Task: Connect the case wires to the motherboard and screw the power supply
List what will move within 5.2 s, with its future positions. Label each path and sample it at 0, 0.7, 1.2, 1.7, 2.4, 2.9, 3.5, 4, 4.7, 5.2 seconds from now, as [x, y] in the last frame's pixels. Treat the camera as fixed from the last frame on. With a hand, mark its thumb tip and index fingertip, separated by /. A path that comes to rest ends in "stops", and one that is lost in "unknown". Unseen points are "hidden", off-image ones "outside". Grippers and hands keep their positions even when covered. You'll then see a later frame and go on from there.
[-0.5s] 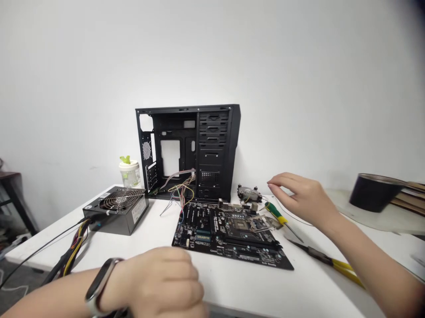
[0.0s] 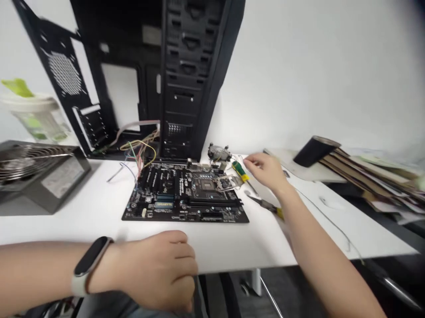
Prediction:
silver coin cell battery: hidden hidden [247, 185] [213, 171] [172, 169] [171, 175] [172, 181] stops
left hand: [200, 303]/[176, 290] [203, 293]/[192, 289] [199, 275]/[187, 282] [195, 273]/[193, 268] [194, 272]/[193, 261] [198, 275]/[201, 255] [197, 272]/[197, 258] [197, 271]/[195, 259] [196, 271]/[195, 260] [192, 259]/[194, 252]
right hand: [246, 162]/[244, 166] [249, 188]/[248, 190] [250, 192]/[252, 191] [210, 174]/[212, 166] [172, 173]/[162, 169] [171, 178]/[168, 173] [172, 183]/[168, 183] stops

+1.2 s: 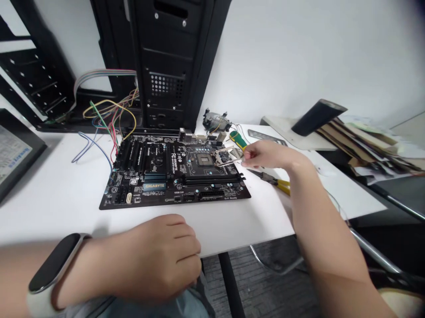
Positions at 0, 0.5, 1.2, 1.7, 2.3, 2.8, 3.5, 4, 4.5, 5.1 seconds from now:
silver coin cell battery: [246, 156] [212, 141] [156, 140] [157, 149] [159, 157] [159, 161] [157, 162] [157, 159] [156, 156] [156, 153]
left hand: [199, 268]/[184, 271] [193, 260]/[190, 254] [192, 258]/[189, 245] [197, 262]/[198, 238] [195, 258]/[194, 241] [195, 257]/[192, 242] [194, 257]/[191, 243] [189, 248]/[190, 237] [155, 174]/[155, 144] [154, 177]/[153, 144]
right hand: [248, 163]/[251, 163] [209, 144]/[211, 134] [157, 145]/[143, 141] [157, 152]/[152, 146] [159, 159]/[154, 159] [160, 158]/[151, 163] [161, 162]/[158, 165] [161, 162]/[155, 162] stops

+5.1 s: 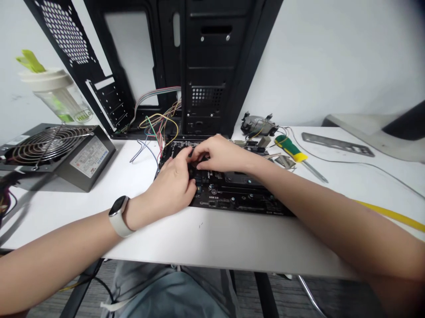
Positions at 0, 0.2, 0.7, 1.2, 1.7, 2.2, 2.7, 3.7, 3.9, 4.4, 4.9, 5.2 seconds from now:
left hand: [191, 179]/[192, 148] [191, 179]/[194, 150] [192, 179]/[197, 151] [185, 170]/[187, 140] [184, 160]/[189, 134] [186, 161]/[190, 140] [186, 161]/[191, 141] [186, 163]/[192, 146] [181, 161]/[187, 139] [185, 168]/[190, 140] [198, 179]/[199, 151] [210, 189]/[205, 159]
right hand: [200, 165]/[192, 165] [204, 157]/[193, 160] [199, 164]/[191, 163] [197, 168]/[191, 163] [197, 165]/[192, 167] [197, 165]/[192, 167] [198, 164]/[193, 166] [203, 168]/[198, 176] [204, 169]/[192, 173] [212, 153]/[199, 157] [269, 133]/[259, 133] [313, 137]/[306, 145]

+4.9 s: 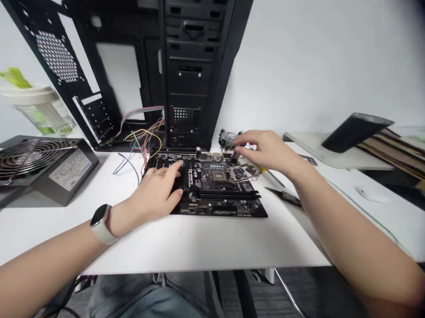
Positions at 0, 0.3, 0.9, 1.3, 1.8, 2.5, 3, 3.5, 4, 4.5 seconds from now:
square silver CPU chip: hidden hidden [255, 168] [254, 164] [240, 157] [224, 173] stops
left hand: [179, 188]/[181, 162] [190, 197]/[186, 170] [216, 243]/[223, 223] [216, 244]/[219, 226] stops
right hand: [237, 148]/[230, 148] [270, 152]/[267, 157] [257, 173]/[259, 171] [252, 163]/[258, 160] [243, 157]/[242, 146] [230, 170]/[224, 170] [228, 172]/[223, 171] [230, 172]/[223, 171] [228, 171]/[222, 171] [225, 173]/[217, 169]

